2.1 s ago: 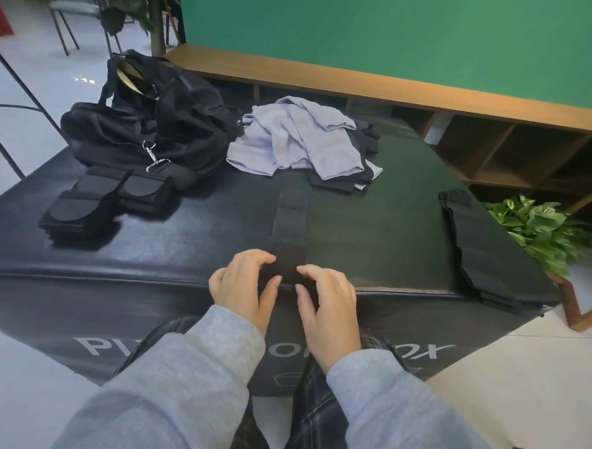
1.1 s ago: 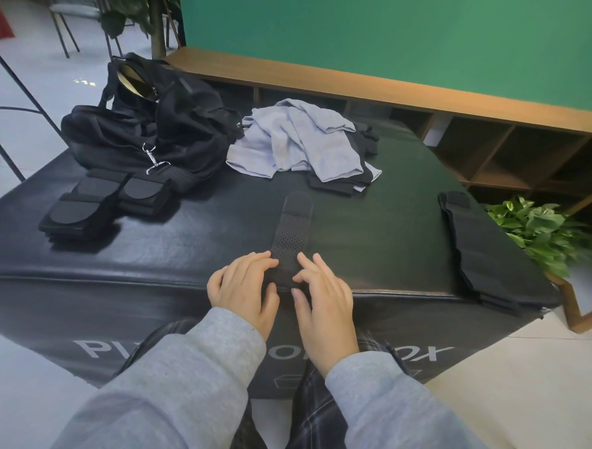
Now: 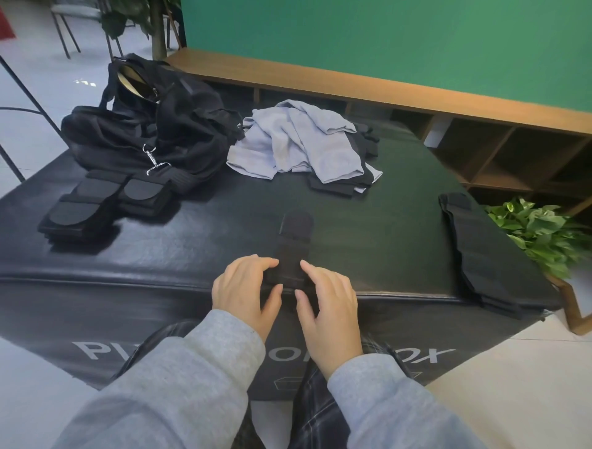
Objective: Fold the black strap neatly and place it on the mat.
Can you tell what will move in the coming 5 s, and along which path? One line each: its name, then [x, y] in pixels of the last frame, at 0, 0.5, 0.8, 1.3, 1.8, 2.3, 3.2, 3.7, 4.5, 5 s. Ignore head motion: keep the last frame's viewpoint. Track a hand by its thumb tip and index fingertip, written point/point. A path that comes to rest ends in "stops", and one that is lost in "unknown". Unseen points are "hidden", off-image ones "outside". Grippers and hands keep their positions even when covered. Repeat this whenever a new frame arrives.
black strap: [292, 254] [293, 255] [293, 262] [292, 267] [290, 270] [288, 272] [247, 258] [188, 241] [130, 233] [129, 226]
left hand: [276, 294]/[275, 269] [277, 293]/[275, 267] [276, 282]/[278, 267] [273, 274]/[279, 270] [276, 280]/[278, 264] [290, 287]/[282, 267] [251, 266]/[232, 246] [192, 248]/[175, 230] [145, 249]/[134, 239] [156, 245]/[140, 229]
right hand: [300, 288]/[303, 260] [302, 284]/[301, 265] [307, 281]/[301, 271] [306, 283]/[304, 272] [300, 289]/[305, 264] [295, 294]/[298, 257] [260, 267]/[266, 235] [237, 245]/[246, 215] stops

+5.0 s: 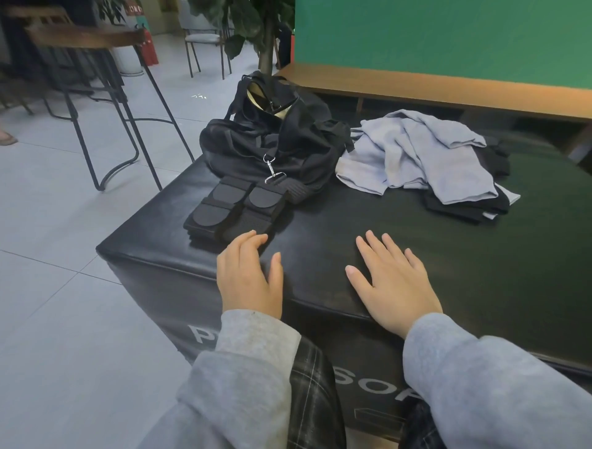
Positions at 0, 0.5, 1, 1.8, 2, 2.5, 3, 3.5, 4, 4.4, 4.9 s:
black strap: outside outside outside outside outside outside outside outside [523, 306] [457, 272] [459, 279]
left hand: [274, 254]/[263, 237] [367, 302]/[381, 282] [445, 354]/[442, 325] [443, 352]/[428, 323] [441, 349]/[427, 321] [439, 363]/[444, 323] [563, 351]/[587, 331] [512, 337]/[537, 319] [410, 320]/[430, 307] [373, 318]/[398, 303] [367, 343]/[414, 323]
right hand: [351, 261]/[357, 230] [381, 307]/[386, 290] [563, 347]/[535, 313] outside outside outside/[586, 360] outside outside outside outside [567, 309]/[588, 250]

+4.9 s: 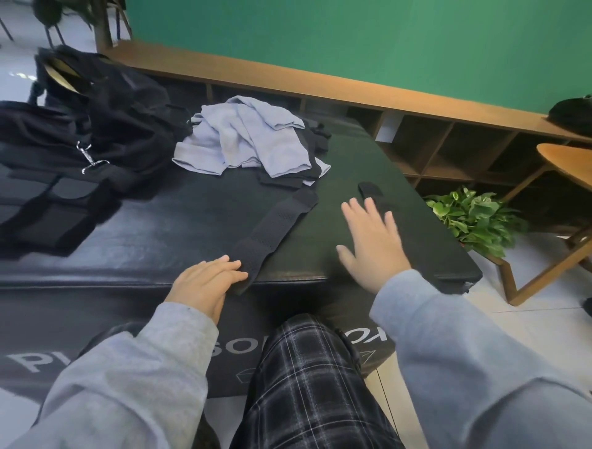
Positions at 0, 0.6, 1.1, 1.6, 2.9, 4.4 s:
black strap: [271, 233] [221, 236] [217, 236] [215, 228] [220, 228] [227, 239]
left hand: [206, 307]/[240, 278] [215, 290]/[231, 258] [213, 272]/[200, 238] [206, 267]/[198, 255] [220, 275]/[221, 255] [215, 285]/[220, 257]
right hand: [340, 239]/[346, 196] [233, 280]/[221, 252] [238, 283]/[244, 254] [236, 289]/[234, 253] [239, 271]/[234, 266] [245, 280]/[240, 253]

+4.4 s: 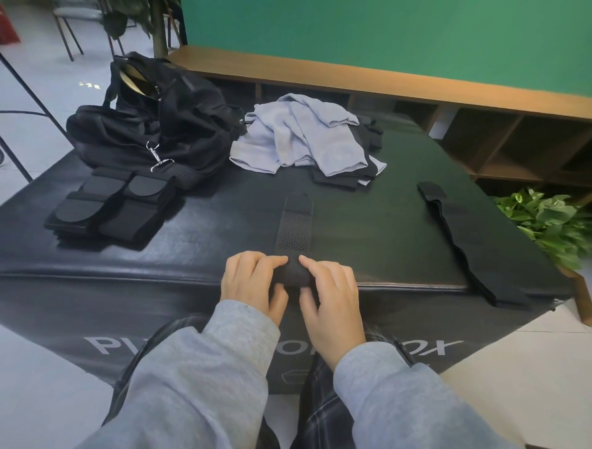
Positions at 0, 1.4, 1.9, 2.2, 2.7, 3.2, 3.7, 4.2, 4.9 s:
black strap: [295, 241] [287, 247] [289, 254] [291, 258] [296, 262] [293, 260] [293, 259] [273, 263] [207, 257]
left hand: [276, 286]/[282, 257] [269, 284]/[275, 255] [265, 285]/[273, 260] [278, 268]/[281, 253] [277, 268]/[272, 260] [281, 277]/[278, 258] [297, 284]/[279, 256] [276, 275]/[261, 250] [203, 257]/[189, 233]
right hand: [307, 283]/[302, 255] [301, 278]/[304, 253] [307, 280]/[302, 263] [312, 277]/[305, 263] [312, 271]/[316, 278] [308, 274]/[303, 253] [312, 275]/[308, 254] [294, 288]/[289, 265] [221, 269]/[224, 231]

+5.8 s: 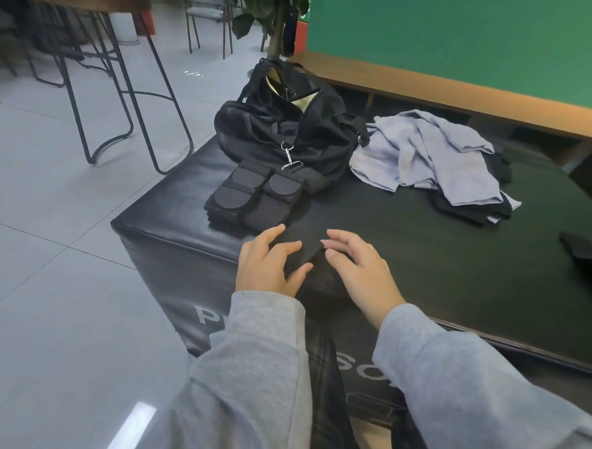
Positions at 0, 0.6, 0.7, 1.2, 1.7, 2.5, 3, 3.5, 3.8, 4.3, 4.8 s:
black strap: [303, 248] [284, 220] [279, 217] [276, 211] [265, 207] [248, 201] stops
black strap: [579, 252] [579, 252] [579, 252] [579, 252] [579, 252] [579, 252] [579, 252] [579, 252] outside outside outside
left hand: [306, 273]/[295, 248] [290, 242]/[276, 230] [280, 241]/[270, 224] [277, 229]/[262, 218] [304, 215]/[308, 190] [321, 217]/[318, 201] [396, 275]/[388, 253] [443, 341]/[439, 315] [439, 344]/[440, 314] [449, 336]/[438, 313] [449, 335]/[438, 314]
right hand: [326, 250]/[320, 232] [294, 220]/[304, 205] [290, 216]/[301, 202] [300, 210]/[293, 198] [342, 212]/[329, 203] [371, 218]/[349, 210] [502, 289]/[484, 276] outside outside outside outside

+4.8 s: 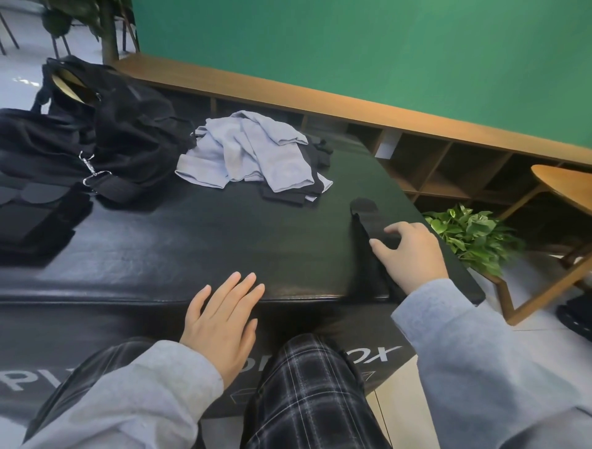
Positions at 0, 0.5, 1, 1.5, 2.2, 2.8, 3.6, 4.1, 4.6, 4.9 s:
black strap: [383, 239] [325, 254] [261, 260] [239, 251] [236, 247] [239, 245] [241, 238] [242, 236] [234, 243] [234, 243]
left hand: [252, 306]/[257, 290] [251, 308]/[257, 289] [259, 324]/[247, 278] [257, 341]/[247, 298] [233, 278]/[239, 256] [245, 291]/[247, 278] [241, 290]/[243, 273] [241, 289]/[241, 268] [230, 283]/[233, 269] [232, 281]/[227, 263]
right hand: [373, 237]/[385, 226] [310, 270]/[326, 260] [257, 280]/[271, 265] [245, 263]/[249, 254] [275, 255]/[255, 254] [270, 264]/[267, 255] [254, 284]/[250, 251] [254, 277]/[244, 257] [252, 273]/[249, 262] [252, 265]/[256, 258]

